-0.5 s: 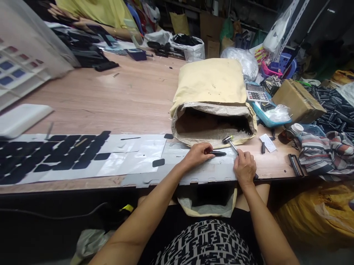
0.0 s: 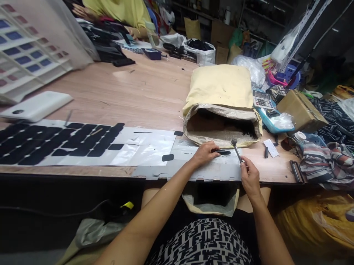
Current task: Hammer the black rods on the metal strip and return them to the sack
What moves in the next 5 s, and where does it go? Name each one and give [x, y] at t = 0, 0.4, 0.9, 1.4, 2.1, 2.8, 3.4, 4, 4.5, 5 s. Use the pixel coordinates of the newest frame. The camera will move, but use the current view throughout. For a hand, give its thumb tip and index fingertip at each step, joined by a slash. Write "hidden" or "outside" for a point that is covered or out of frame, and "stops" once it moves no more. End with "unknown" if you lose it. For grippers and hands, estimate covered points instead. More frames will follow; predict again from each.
small metal hammer: [239, 156] [234, 162] [237, 156] [241, 152] [241, 153] [240, 153] [240, 156] [234, 162] [243, 150] [243, 151]
black rod: hidden hidden hidden hidden hidden [223, 132] [222, 152] [221, 151] [221, 151] [224, 158]
left hand: [219, 154]/[220, 152] [219, 154]/[221, 152] [220, 153]/[220, 151] [216, 143]/[214, 151] [227, 147]/[226, 145] [222, 134]/[220, 134] [220, 154]/[220, 152] [220, 153]/[221, 151] [219, 151]/[220, 151] [221, 158]/[220, 160]
right hand: [243, 163]/[241, 156] [238, 169]/[235, 162] [241, 162]/[239, 155] [245, 158]/[244, 153] [245, 159]/[243, 153] [244, 160]/[243, 154] [244, 163]/[242, 156] [238, 169]/[234, 162] [246, 156]/[244, 150] [244, 156]/[244, 150]

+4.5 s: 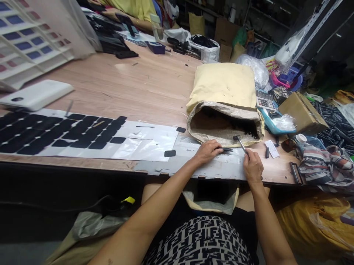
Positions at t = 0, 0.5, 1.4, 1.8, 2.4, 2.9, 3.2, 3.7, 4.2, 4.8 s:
small metal hammer: [244, 150] [244, 150] [243, 151] [242, 150] [239, 157] [235, 160] [239, 154] [242, 149] stops
black rod: [223, 149] [227, 157] hidden hidden hidden hidden hidden hidden hidden hidden
black rod: hidden hidden hidden [229, 137] [224, 150] [224, 149] [225, 149] [226, 146] [224, 168] hidden
left hand: [222, 149]/[222, 149] [223, 157]/[222, 158] [239, 126]/[235, 127] [229, 141]/[226, 139] [224, 152]/[225, 149] [223, 151]/[225, 150] [223, 152]/[225, 149] [223, 145]/[221, 150] [223, 166]/[221, 168] [226, 135]/[224, 134]
right hand: [247, 156]/[245, 150] [246, 155]/[245, 150] [245, 156]/[244, 150] [245, 156]/[245, 150] [243, 164]/[240, 157] [239, 167]/[235, 159] [243, 160]/[240, 154] [245, 154]/[244, 148] stops

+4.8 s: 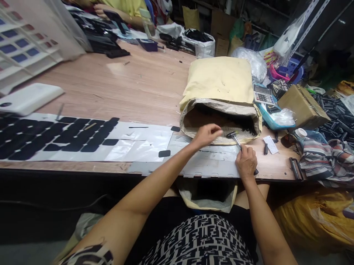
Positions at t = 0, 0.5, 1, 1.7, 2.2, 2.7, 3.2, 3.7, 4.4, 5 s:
small metal hammer: [240, 146] [238, 146] [239, 146] [239, 146] [239, 146] [236, 160] [229, 160] [241, 148] stops
left hand: [221, 132]/[220, 131] [211, 107]/[203, 108] unknown
right hand: [242, 151]/[242, 145] [241, 152]/[241, 146] [241, 152]/[241, 146] [241, 152]/[241, 146] [242, 152]/[242, 146] [240, 167]/[236, 159] [234, 166]/[231, 160] [244, 152]/[243, 147] stops

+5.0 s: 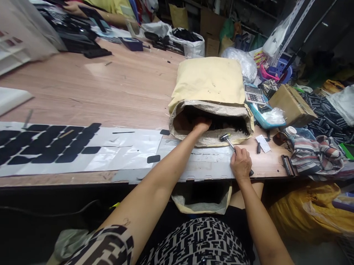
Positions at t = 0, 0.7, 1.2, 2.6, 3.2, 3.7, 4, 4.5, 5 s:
black rod: hidden [211, 151] [211, 149] [210, 144] [213, 181] hidden hidden hidden hidden
left hand: [211, 122]/[210, 125] [212, 154]/[212, 151] [210, 152]/[212, 149] [208, 141]/[205, 150] [211, 182]/[210, 180] [219, 125]/[215, 129] [217, 127]/[214, 128] [213, 154]/[213, 149] [212, 151]/[214, 147]

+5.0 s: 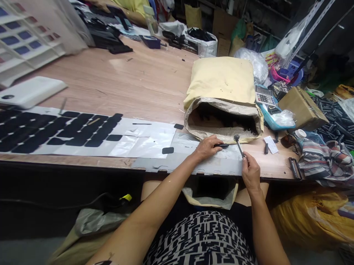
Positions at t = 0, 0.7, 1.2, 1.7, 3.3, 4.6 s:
small metal hammer: [242, 152] [236, 156] [242, 146] [243, 145] [242, 147] [238, 157]
black rod: [221, 145] [221, 145] [221, 144] [216, 135] hidden hidden
left hand: [221, 148]/[223, 145] [221, 148]/[222, 146] [221, 143]/[220, 146] [214, 130]/[216, 140] [208, 117]/[205, 116] [219, 148]/[223, 147]
right hand: [246, 158]/[243, 152] [240, 163]/[237, 156] [246, 153]/[243, 147] [246, 151]/[245, 146] [245, 153]/[244, 147] [242, 164]/[239, 157]

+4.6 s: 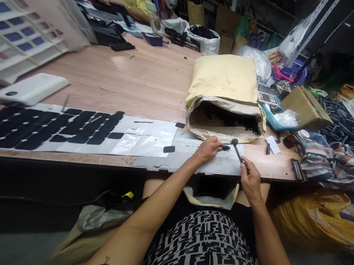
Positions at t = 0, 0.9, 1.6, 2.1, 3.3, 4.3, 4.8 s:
small metal hammer: [240, 158] [244, 146] [244, 147] [243, 148] [243, 148] [241, 155] [239, 159]
black rod: [223, 147] [223, 143] [217, 137] [224, 169] hidden hidden hidden
left hand: [220, 147]/[224, 147] [220, 142]/[220, 147] [214, 135]/[217, 145] [223, 170]/[222, 169] [217, 120]/[212, 118] [222, 150]/[224, 148] [223, 149]/[224, 148]
right hand: [243, 164]/[240, 157] [247, 152]/[246, 146] [246, 153]/[246, 147] [246, 153]/[246, 147] [246, 153]/[245, 148] [246, 161]/[243, 155] [244, 165]/[240, 159]

